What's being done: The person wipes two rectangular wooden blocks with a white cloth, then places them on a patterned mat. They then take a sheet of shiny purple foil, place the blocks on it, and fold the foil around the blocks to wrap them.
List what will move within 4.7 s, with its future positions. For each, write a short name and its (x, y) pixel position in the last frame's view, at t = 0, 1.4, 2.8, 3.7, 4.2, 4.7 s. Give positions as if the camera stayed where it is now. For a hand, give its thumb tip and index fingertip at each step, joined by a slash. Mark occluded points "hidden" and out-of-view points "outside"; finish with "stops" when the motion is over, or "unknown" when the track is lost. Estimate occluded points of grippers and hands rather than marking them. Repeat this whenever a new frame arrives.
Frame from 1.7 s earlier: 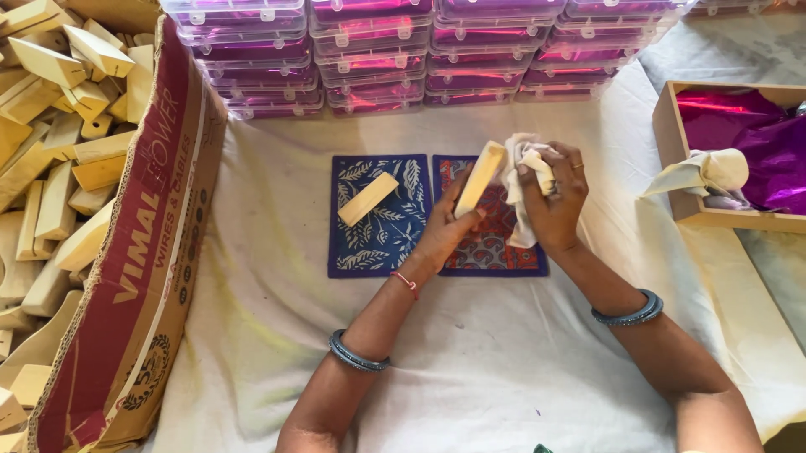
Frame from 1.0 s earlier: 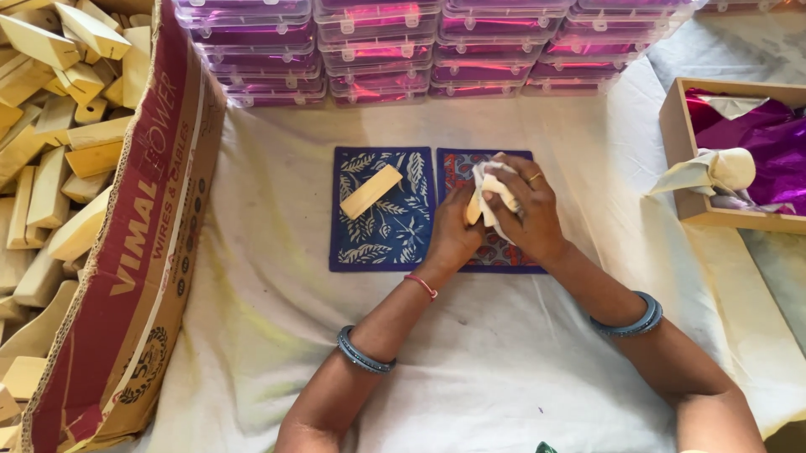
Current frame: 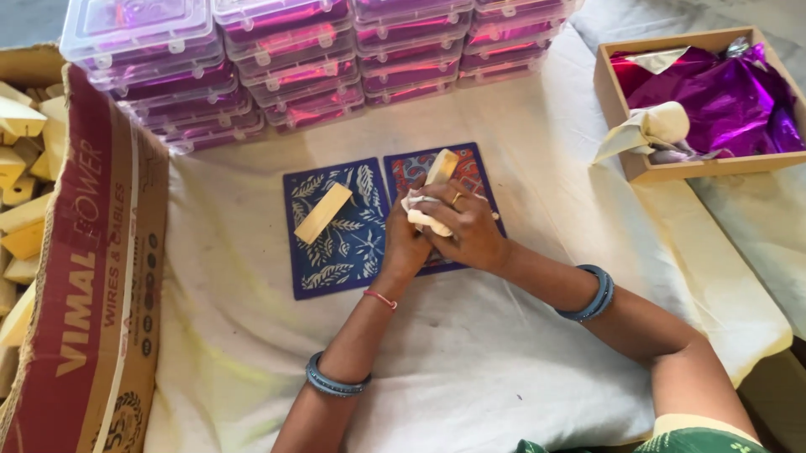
pale wooden block: (435, 182) (426, 196) (412, 191) (402, 198) (412, 206) (398, 199)
white wiping cloth: (426, 214) (446, 191) (429, 201) (425, 209) (428, 219) (422, 225)
left hand: (438, 221)/(426, 179) (410, 190)/(429, 192) (383, 183)/(425, 184) (385, 182)/(413, 185) (393, 183)/(414, 178) (372, 178)/(404, 173)
right hand: (426, 225)/(414, 203) (431, 187)/(437, 153) (418, 233)/(403, 207) (415, 219)/(416, 190) (417, 231)/(405, 207) (409, 255)/(389, 236)

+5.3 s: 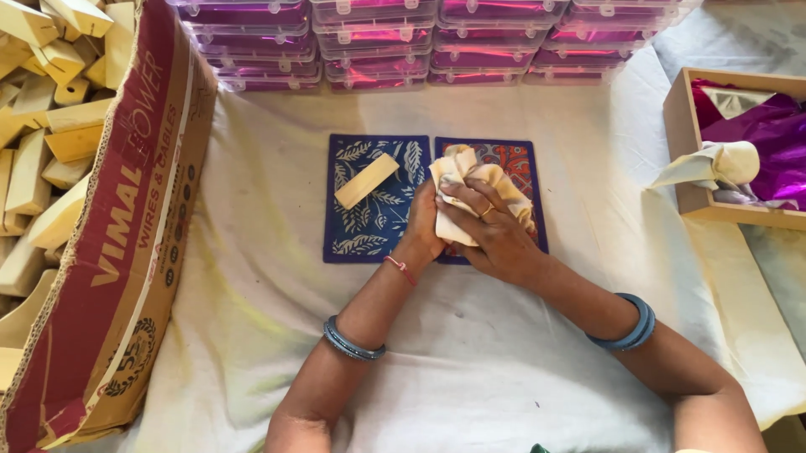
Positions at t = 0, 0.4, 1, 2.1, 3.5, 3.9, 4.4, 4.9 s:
pale wooden block: (451, 189) (463, 208) (441, 189) (506, 191) (482, 163) (479, 177) (470, 177) (464, 164)
white wiping cloth: (469, 195) (493, 196) (483, 188) (531, 160) (482, 183) (506, 178) (503, 183) (502, 200)
left hand: (441, 174)/(465, 167) (452, 170)/(480, 185) (421, 164)/(448, 166) (483, 183)/(497, 200) (480, 202)/(473, 158) (490, 198)/(480, 152) (477, 192)/(473, 164) (433, 163)/(437, 150)
right hand: (461, 241)/(441, 201) (482, 183)/(486, 155) (454, 223)/(463, 184) (569, 143)/(561, 137) (485, 194)/(479, 170) (509, 172)/(508, 145) (508, 173)/(507, 150) (497, 178)/(503, 157)

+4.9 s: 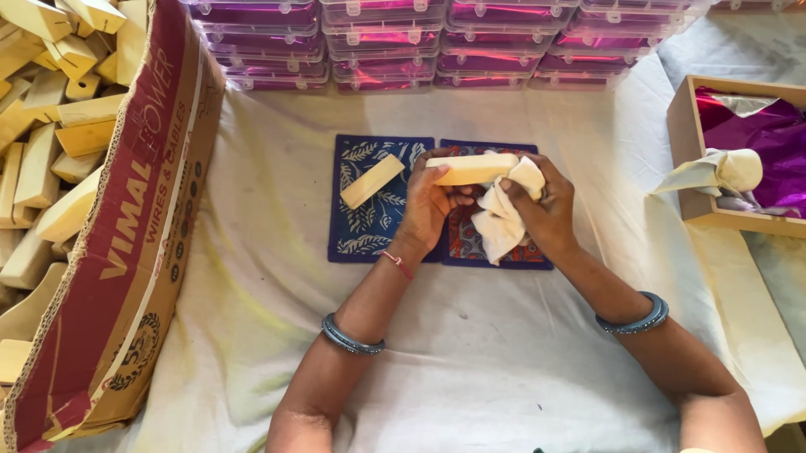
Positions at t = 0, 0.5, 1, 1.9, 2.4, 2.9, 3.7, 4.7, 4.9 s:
pale wooden block: (471, 169) (460, 191) (479, 214) (453, 188) (456, 190) (458, 191) (467, 216) (456, 185) (456, 182)
white wiping cloth: (508, 205) (485, 216) (504, 195) (501, 193) (505, 208) (506, 191) (486, 200) (468, 232) (468, 227)
left hand: (441, 166)/(445, 153) (442, 163)/(478, 169) (474, 180)/(497, 192) (434, 156)/(460, 167) (436, 158)/(464, 172) (431, 159)/(464, 168) (456, 167)/(487, 188) (439, 160)/(461, 164) (440, 164)/(451, 162)
right hand: (504, 183)/(511, 163) (456, 250)/(453, 220) (498, 183)/(505, 151) (488, 234)/(482, 180) (502, 212)/(498, 177) (497, 192)/(500, 173) (486, 195)/(490, 169) (460, 220)/(457, 206) (458, 227)/(461, 205)

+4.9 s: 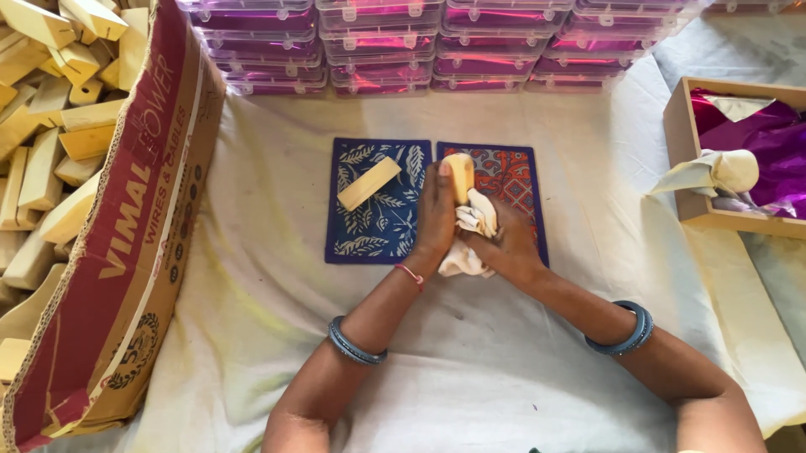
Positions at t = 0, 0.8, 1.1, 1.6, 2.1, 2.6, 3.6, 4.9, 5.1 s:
pale wooden block: (460, 186) (482, 204) (470, 189) (490, 226) (460, 194) (474, 231) (460, 216) (466, 227) (475, 172)
white wiping cloth: (471, 230) (509, 199) (479, 223) (521, 194) (467, 240) (513, 193) (473, 216) (500, 198) (485, 213)
left hand: (444, 168)/(455, 166) (476, 176)/(496, 180) (451, 167)/(477, 175) (488, 183)/(500, 184) (443, 169)/(461, 171) (485, 186)/(502, 195) (456, 176)/(476, 193) (480, 183)/(492, 190) (486, 179)/(471, 149)
right hand: (461, 231)/(465, 209) (499, 192)/(515, 173) (468, 219)/(488, 175) (511, 183)/(519, 163) (462, 252)/(452, 224) (505, 180)/(516, 163) (479, 232)/(466, 201) (495, 193)/(504, 170) (489, 211)/(487, 181)

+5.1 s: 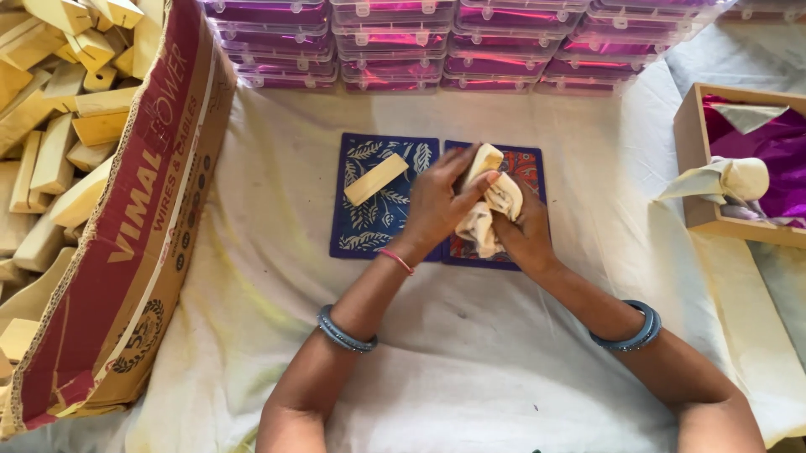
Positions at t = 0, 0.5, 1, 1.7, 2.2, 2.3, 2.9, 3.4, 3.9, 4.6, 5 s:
pale wooden block: (482, 170) (425, 178) (416, 190) stops
white wiping cloth: (491, 211) (514, 199) (594, 164) (628, 184) (639, 182) stops
shiny purple foil sheet: (773, 159) (773, 159) (773, 159) (773, 159) (773, 159) (773, 159) (773, 159) outside outside outside outside
left hand: (493, 177)/(478, 146) (437, 196)/(424, 167) (478, 200)/(484, 177) (498, 236)/(502, 213) (494, 236)/(500, 215) (495, 236)/(499, 215) (494, 241)/(501, 216) (492, 242)/(497, 218) (491, 241)/(498, 213) (490, 240)/(496, 216) (561, 225)/(567, 201)
right hand: (495, 209)/(494, 180) (508, 187)/(518, 178) (584, 150)/(605, 131) (602, 179)/(634, 146) (602, 194)/(611, 169) (610, 184)/(626, 159) (759, 133)/(762, 142) (753, 119)/(761, 120) (765, 106)/(755, 128) (746, 116)/(747, 128) (756, 119)/(742, 134)

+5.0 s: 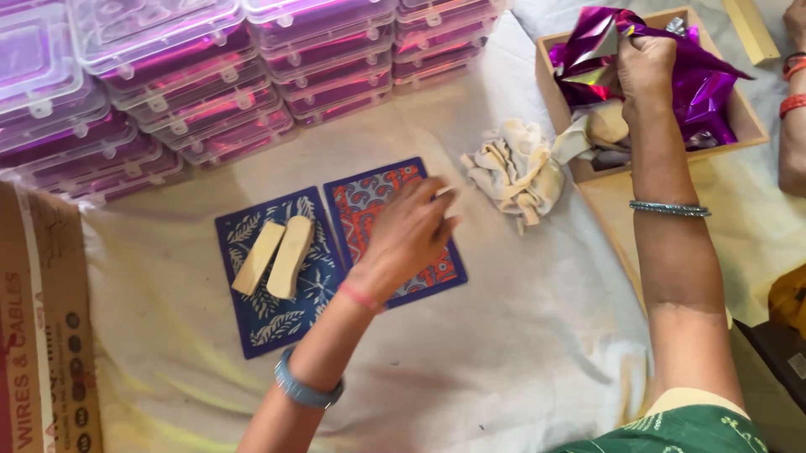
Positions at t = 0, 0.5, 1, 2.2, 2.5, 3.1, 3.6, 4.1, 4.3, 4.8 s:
shiny purple foil sheet: (655, 60) (639, 68) (625, 82) (432, 168) (264, 259) (268, 296) (291, 408) (344, 341) (337, 327) (330, 294)
shiny purple foil sheet: hidden (672, 83) (672, 83) (622, 87) (607, 72) (581, 66) (569, 109) stops
left hand: (457, 221)/(455, 194) (567, 144)/(583, 89) (567, 129)/(566, 141) (373, 139)/(374, 132) (225, 269)/(232, 258) (291, 369)/(288, 357) (345, 290)/(344, 280) (391, 311)/(341, 252) (355, 284)/(337, 248) (314, 284)/(274, 256)
right hand: (611, 31)/(605, 50) (602, 100)/(602, 115) (601, 118)/(598, 132) (583, 92)/(576, 79) (583, 75)/(585, 66) (539, 131)/(537, 108) (365, 319)/(348, 279) (389, 252)/(388, 240) (389, 250)/(386, 242) (411, 232)/(407, 228)

